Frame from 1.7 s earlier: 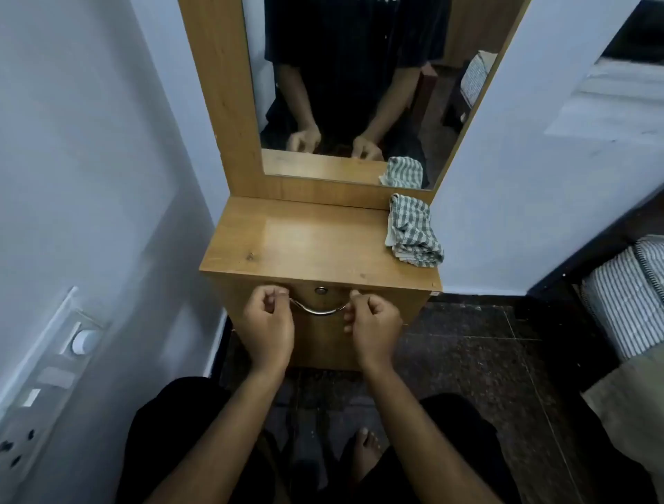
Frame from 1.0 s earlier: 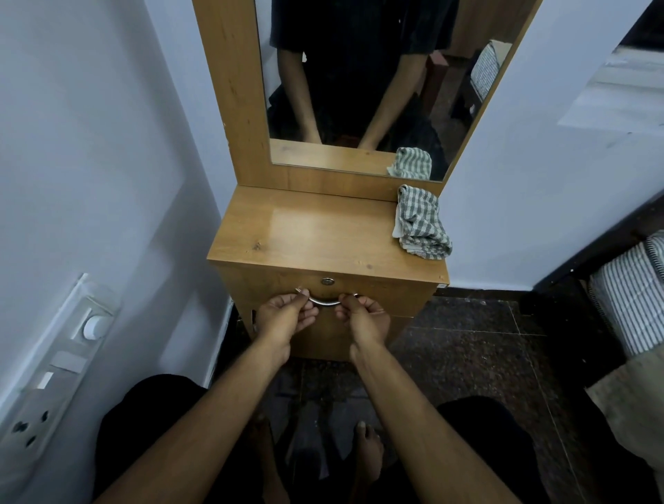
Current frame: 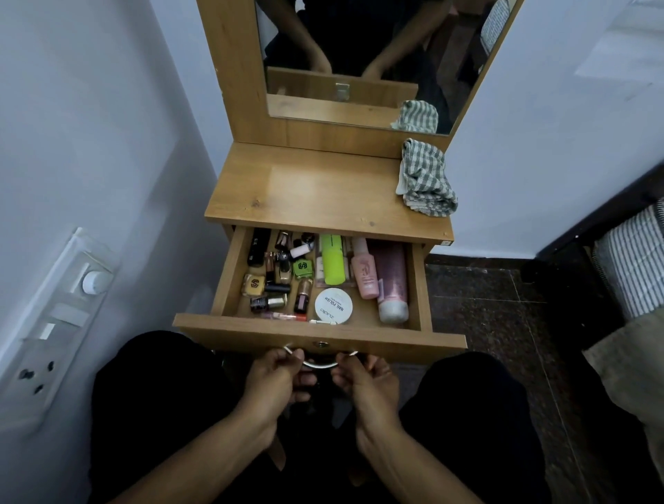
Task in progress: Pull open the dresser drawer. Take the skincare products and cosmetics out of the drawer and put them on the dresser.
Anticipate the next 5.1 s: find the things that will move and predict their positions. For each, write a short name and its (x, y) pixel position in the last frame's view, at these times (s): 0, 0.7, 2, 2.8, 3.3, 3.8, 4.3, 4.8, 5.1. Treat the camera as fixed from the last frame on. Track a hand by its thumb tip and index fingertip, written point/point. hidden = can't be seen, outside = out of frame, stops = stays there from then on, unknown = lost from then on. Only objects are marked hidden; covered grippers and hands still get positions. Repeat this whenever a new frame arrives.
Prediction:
wooden drawer with metal handle: (322, 297) (319, 318) (323, 314) stops
pink tube with white cap: (391, 283) (391, 283) (394, 283) (396, 284) (398, 293) (372, 190) (381, 183) (379, 194) (379, 194)
left hand: (301, 351)/(305, 355) (297, 389)/(304, 399) (377, 323)/(386, 323) (398, 300)/(398, 311) (399, 308)/(399, 312) (386, 200)/(358, 204) (385, 183)/(367, 192) (350, 227)/(340, 224) (334, 262)/(328, 261)
right hand: (337, 358)/(354, 355) (338, 400)/(344, 391) (390, 306)/(399, 304) (399, 304)/(408, 287) (398, 321)/(405, 294) (373, 247)/(386, 201) (380, 232)/(395, 195) (385, 252)/(388, 246) (361, 264)/(367, 267)

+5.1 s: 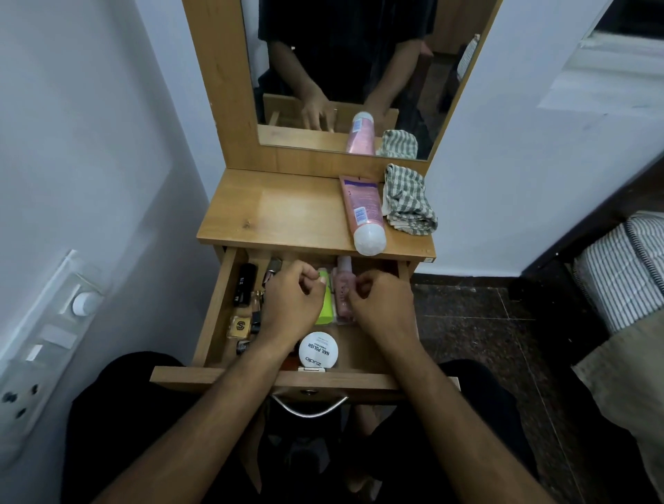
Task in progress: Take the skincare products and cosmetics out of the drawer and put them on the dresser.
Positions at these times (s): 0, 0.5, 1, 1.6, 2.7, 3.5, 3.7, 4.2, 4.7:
small pink bottle with pale cap: (344, 289) (342, 285) (355, 287) (322, 166) (335, 157) stops
neon green bottle: (325, 298) (320, 289) (323, 293) (320, 302) (287, 255) (299, 165) (311, 161) stops
left hand: (322, 279)/(316, 279) (330, 300)/(309, 282) (335, 297)/(320, 292) (325, 294)/(320, 299) (300, 253)/(289, 242) (304, 177)/(289, 161) (300, 178)/(289, 169) (292, 183)/(299, 167) (296, 262)/(301, 255)
right hand: (348, 281)/(354, 284) (339, 285)/(350, 306) (350, 305)/(361, 288) (320, 163)/(325, 164) (321, 238)/(325, 216) (298, 192)/(303, 188) (296, 199)/(303, 177) (297, 203)/(299, 174) (327, 286)/(328, 277)

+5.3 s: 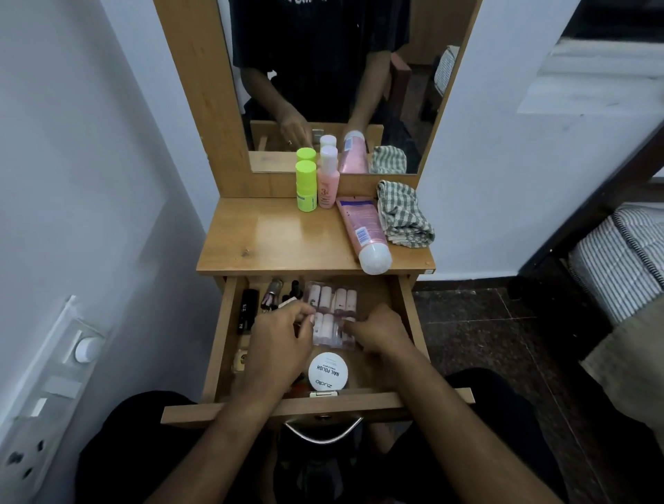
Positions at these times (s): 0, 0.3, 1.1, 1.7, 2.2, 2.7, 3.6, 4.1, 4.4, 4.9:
clear plastic case of small tubes: (331, 315) (326, 315) (303, 320) (302, 235) (305, 231) stops
round white jar: (328, 372) (328, 372) (328, 372) (328, 372) (328, 372) (328, 372) (315, 368) (275, 277) (257, 211) (260, 202)
left hand: (312, 317)/(317, 308) (304, 310)/(311, 302) (267, 317)/(259, 303) (289, 255)/(279, 227) (295, 258)/(288, 231) (291, 297)/(292, 287) (316, 350)/(316, 350) (262, 267)/(267, 261) (247, 209)/(249, 216) (256, 199)/(252, 206)
right hand: (343, 321)/(353, 321) (336, 315)/(350, 321) (335, 319)/(336, 320) (320, 256)/(323, 231) (338, 257)/(335, 239) (327, 331)/(329, 305) (314, 368)/(322, 366) (285, 268)/(286, 258) (261, 230)/(262, 198) (274, 211)/(264, 199)

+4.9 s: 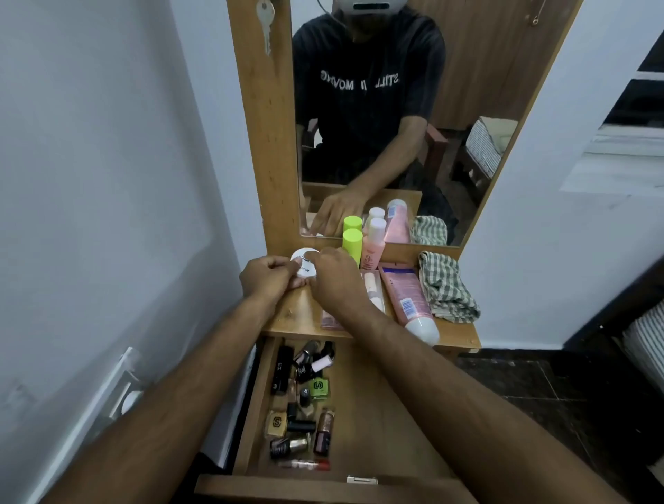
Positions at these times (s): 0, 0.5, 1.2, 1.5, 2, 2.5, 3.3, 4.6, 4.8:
beige nail polish with black cap: (306, 402) (306, 402) (305, 401) (304, 401) (296, 344) (318, 270) (317, 274) (317, 266) (317, 266)
glittery copper nail polish: (324, 431) (324, 431) (324, 431) (329, 427) (337, 388) (338, 388) (342, 298) (315, 290) (315, 290)
left hand: (302, 261)/(298, 267) (296, 260)/(292, 270) (300, 405)/(313, 382) (303, 409)/(312, 391) (294, 337)/(293, 327) (322, 257)/(317, 254) (323, 269)/(314, 269) (325, 356)/(321, 357) (324, 365)/(322, 351)
right hand: (318, 272)/(309, 260) (307, 283)/(303, 260) (340, 441)/(315, 429) (330, 439)/(317, 421) (332, 404)/(334, 384) (333, 404)/(337, 387) (335, 308)/(341, 288) (339, 390)/(338, 385) (333, 397)/(329, 384)

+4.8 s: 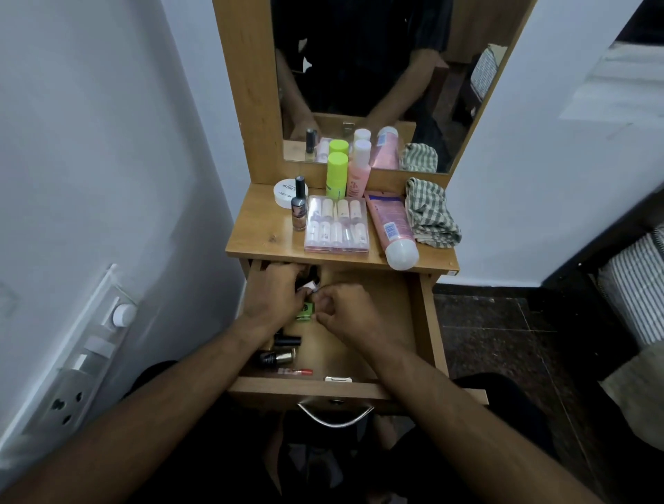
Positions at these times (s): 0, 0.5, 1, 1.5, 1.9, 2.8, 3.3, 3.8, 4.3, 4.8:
dark nail polish with white cap: (308, 288) (305, 287) (291, 272) (267, 200) (284, 204) stops
green nail polish with black cap: (305, 311) (305, 311) (305, 311) (305, 311) (304, 313) (290, 268) (278, 214) stops
left hand: (309, 287)/(307, 275) (306, 291)/(305, 293) (293, 271)/(288, 259) (271, 196)/(260, 188) (285, 195)/(276, 189) (243, 214)/(243, 210) (262, 245)/(261, 238) (276, 251)/(274, 246) (300, 277)/(300, 270) (298, 275)/(298, 270)
right hand: (317, 316)/(313, 305) (309, 328)/(313, 312) (302, 330)/(304, 301) (307, 331)/(308, 310) (295, 314)/(296, 307) (299, 261)/(302, 236) (276, 197)/(265, 181) (276, 198)/(264, 182) (311, 266)/(309, 262) (329, 305)/(329, 303)

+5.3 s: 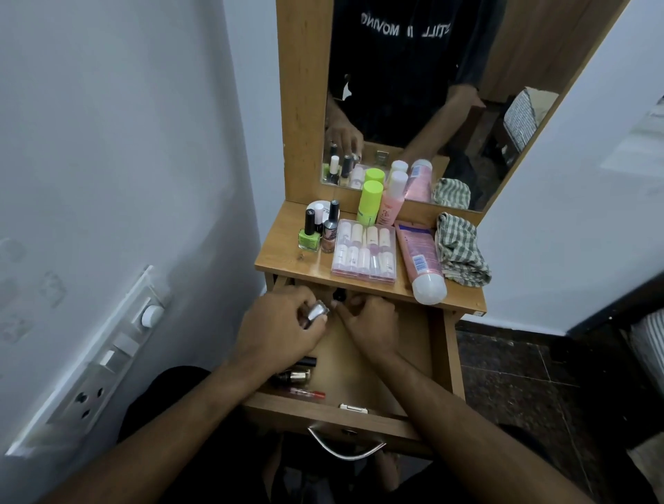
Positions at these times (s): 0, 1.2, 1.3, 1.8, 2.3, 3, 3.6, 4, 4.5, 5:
nail polish with silver cap: (315, 312) (302, 194) stops
lavender nail polish with black cap: (338, 298) (345, 301) (345, 300) (338, 317) (318, 236) (294, 207) stops
black lipstick tube: (289, 311) (289, 311) (289, 311) (289, 311) (289, 306) (289, 299) (295, 301) (316, 314) (274, 261) (277, 215)
left hand: (325, 316)/(317, 314) (305, 201)/(299, 187) (306, 198)/(299, 187) (286, 206)/(287, 192) (310, 286)/(311, 285) (296, 330)/(299, 314) (307, 328)/(315, 319) (320, 321)/(325, 330) (280, 277)/(275, 229) (287, 228)/(273, 201)
right hand: (336, 301)/(348, 308) (338, 296)/(348, 290) (338, 296)/(348, 290) (332, 315)/(339, 316) (322, 236)/(319, 218) (296, 198)/(297, 195) (282, 181)/(299, 179) (310, 256)/(309, 258) (307, 342)/(304, 340) (315, 374)/(300, 356)

